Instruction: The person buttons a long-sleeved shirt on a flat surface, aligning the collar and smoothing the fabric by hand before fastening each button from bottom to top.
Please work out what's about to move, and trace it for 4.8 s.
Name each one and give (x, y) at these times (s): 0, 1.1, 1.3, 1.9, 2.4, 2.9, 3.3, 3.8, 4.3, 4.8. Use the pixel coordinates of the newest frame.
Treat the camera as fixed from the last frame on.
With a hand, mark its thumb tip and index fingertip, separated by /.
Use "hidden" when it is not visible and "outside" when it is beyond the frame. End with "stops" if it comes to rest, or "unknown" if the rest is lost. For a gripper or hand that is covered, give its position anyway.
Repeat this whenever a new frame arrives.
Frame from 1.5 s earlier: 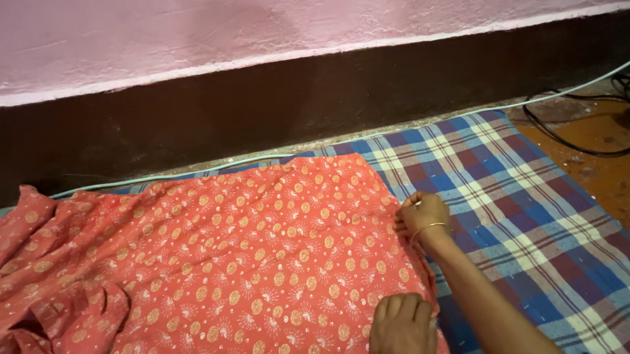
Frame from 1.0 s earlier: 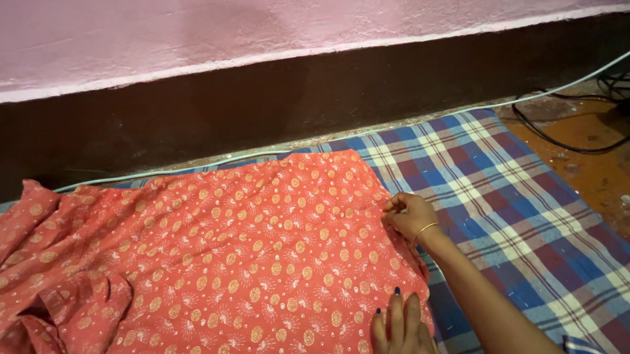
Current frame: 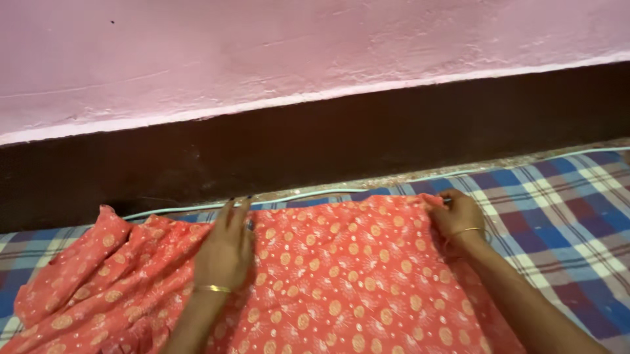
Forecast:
coral patterned shirt: (251, 310) (258, 302) (259, 301) (249, 298) (251, 304) (252, 314) (257, 312) (266, 324) (276, 334) (270, 326)
left hand: (250, 229)/(245, 201) (175, 193)/(164, 186) (206, 220)/(176, 195) (251, 234)/(244, 211) (276, 287)/(265, 250) (278, 279)/(263, 243) (324, 314)/(309, 270) (345, 340)/(327, 299) outside/(341, 327) outside/(359, 345)
right hand: (425, 208)/(439, 194) (429, 199)/(440, 198) (424, 199)/(432, 188) (363, 216)/(366, 187) (280, 288)/(289, 251) (424, 259)/(435, 222) (404, 291)/(414, 257) (431, 308)/(445, 270) (499, 338)/(507, 295) outside/(458, 319)

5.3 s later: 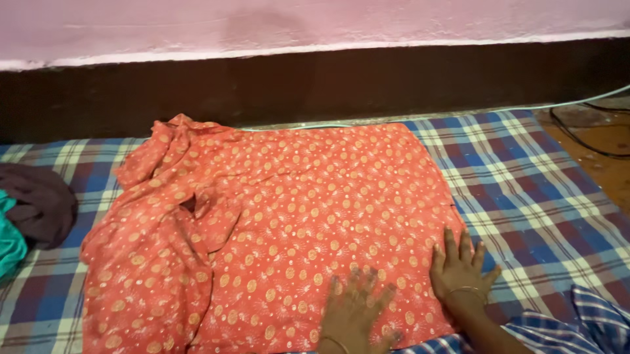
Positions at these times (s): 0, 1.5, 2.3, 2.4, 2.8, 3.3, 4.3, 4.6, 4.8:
coral patterned shirt: (276, 228) (266, 229) (239, 205) (235, 204) (235, 203) (235, 211) (243, 221) (245, 227) (242, 233)
left hand: (391, 326)/(386, 281) (84, 254)/(83, 239) (111, 260)/(79, 227) (108, 253)/(92, 239) (91, 249)/(49, 233) (153, 251)/(118, 207) (65, 261)/(33, 260) (133, 255)/(126, 229) (129, 254)/(119, 230)
right hand: (436, 249)/(450, 228) (183, 274)/(181, 265) (125, 155)/(132, 153) (115, 121)/(120, 124) (123, 135)/(114, 120) (143, 161)/(141, 154) (136, 244)/(139, 211) (132, 323)/(107, 304) (138, 308)/(129, 297)

